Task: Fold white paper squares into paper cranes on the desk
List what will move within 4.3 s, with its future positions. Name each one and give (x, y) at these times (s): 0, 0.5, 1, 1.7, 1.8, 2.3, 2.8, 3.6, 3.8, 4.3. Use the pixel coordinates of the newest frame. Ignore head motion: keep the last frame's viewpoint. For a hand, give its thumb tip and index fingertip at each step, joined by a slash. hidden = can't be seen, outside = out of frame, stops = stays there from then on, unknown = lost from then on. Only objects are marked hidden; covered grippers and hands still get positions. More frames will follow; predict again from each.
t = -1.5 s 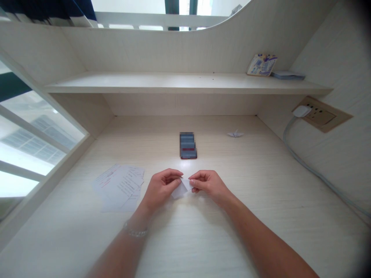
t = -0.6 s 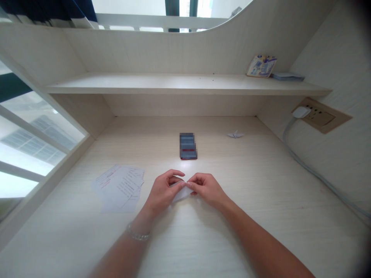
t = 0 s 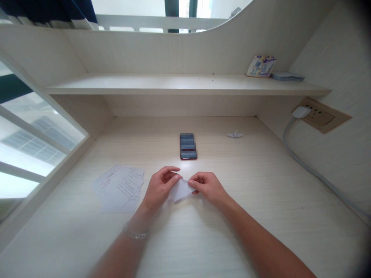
partly folded white paper square: (181, 190) (181, 186) (182, 175) (185, 181) (186, 183) (184, 180) (180, 178) (177, 185) (177, 185) (178, 188)
left hand: (181, 178)/(181, 172) (178, 175)/(177, 169) (191, 183)/(188, 177) (191, 189)/(188, 184) (191, 190)/(189, 185) (191, 187)/(187, 182) (187, 182)/(183, 178) (178, 177)/(178, 178) (178, 176)/(178, 177) (182, 178)/(182, 181)
right hand: (188, 183)/(188, 185) (190, 179)/(190, 182) (193, 173)/(192, 176) (192, 176)/(192, 179) (192, 176)/(193, 179) (191, 177)/(192, 181) (191, 177)/(190, 181) (193, 173)/(189, 180) (190, 178)/(190, 183) (190, 180)/(190, 186)

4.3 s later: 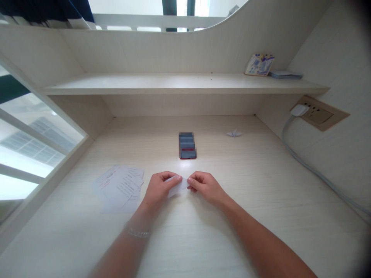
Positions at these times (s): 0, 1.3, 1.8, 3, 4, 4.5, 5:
partly folded white paper square: (178, 187) (179, 187) (179, 185) (182, 189) (180, 197) (188, 176) (178, 168)
left hand: (181, 177)/(181, 180) (180, 178)/(181, 181) (179, 176)/(180, 179) (183, 180)/(184, 183) (184, 186)/(186, 190) (177, 175)/(180, 174) (181, 177)/(181, 172)
right hand: (189, 179)/(190, 185) (191, 181)/(190, 185) (192, 178)/(193, 184) (193, 187)/(192, 190) (190, 184)/(190, 188) (202, 168)/(202, 171) (188, 177)/(189, 179)

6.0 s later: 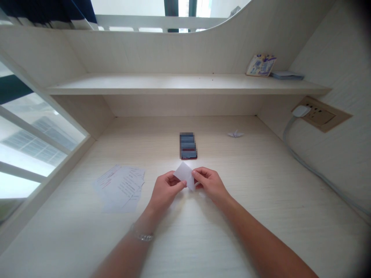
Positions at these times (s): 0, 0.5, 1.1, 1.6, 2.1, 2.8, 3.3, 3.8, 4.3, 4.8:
partly folded white paper square: (185, 175) (192, 173) (188, 188) (184, 192) (185, 192) (184, 191) stops
right hand: (193, 173)/(191, 175) (193, 174)/(188, 172) (192, 184)/(192, 186) (193, 187)/(186, 182) (189, 184)/(188, 183) (188, 183)/(187, 183) stops

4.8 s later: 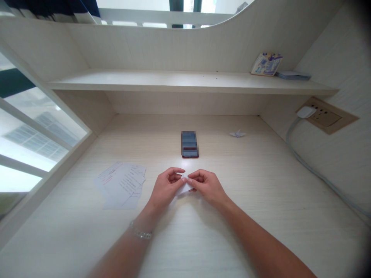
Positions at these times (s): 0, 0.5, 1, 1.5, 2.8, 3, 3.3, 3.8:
left hand: (187, 179)/(185, 173) (188, 183)/(186, 173) (186, 178)/(186, 177) (188, 182)/(186, 174) (187, 183)/(187, 175) (188, 184)/(188, 176) (189, 181)/(188, 180) (183, 175)/(185, 180)

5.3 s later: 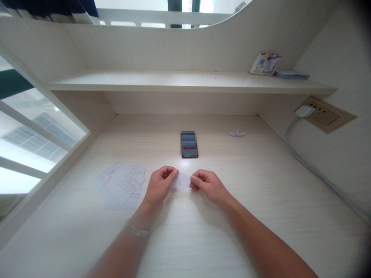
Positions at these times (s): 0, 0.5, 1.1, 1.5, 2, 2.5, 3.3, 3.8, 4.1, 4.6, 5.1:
partly folded white paper square: (182, 182) (187, 189) (183, 181) (187, 193) (191, 194) (191, 192) (188, 180) (186, 177) (186, 177) (189, 177) (192, 182)
left hand: (179, 172)/(178, 175) (186, 178)/(186, 182) (180, 173)/(180, 175) (184, 185)/(187, 190) (179, 192)/(192, 186) (181, 187)/(188, 184) (184, 178)/(185, 175) (183, 176)/(184, 173) (183, 176)/(184, 174) (184, 175)/(187, 175) (186, 179)/(186, 174)
right hand: (191, 179)/(191, 184) (191, 183)/(191, 186) (192, 174)/(192, 178) (191, 179)/(192, 184) (194, 178)/(196, 182) (195, 175)/(196, 180) (190, 179)/(191, 184) (191, 181)/(186, 179) stops

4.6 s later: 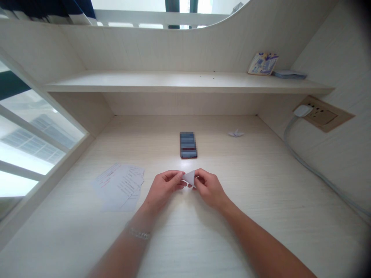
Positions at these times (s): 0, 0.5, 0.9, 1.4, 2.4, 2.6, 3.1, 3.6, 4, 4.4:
partly folded white paper square: (189, 178) (192, 184) (195, 187) (186, 176) (190, 182) stops
left hand: (184, 176)/(187, 176) (185, 180)/(186, 175) (187, 183)/(185, 175) (179, 174)/(175, 170) (189, 180)/(188, 172) (189, 181)/(188, 173) (190, 182)/(188, 172) (190, 183)/(186, 182) (183, 173)/(186, 181) (195, 187)/(189, 191)
right hand: (193, 179)/(188, 180) (191, 183)/(188, 178) (191, 183)/(191, 181) (195, 172)/(191, 172) (193, 175)/(192, 170) (193, 174)/(192, 171) (192, 174)/(194, 172) stops

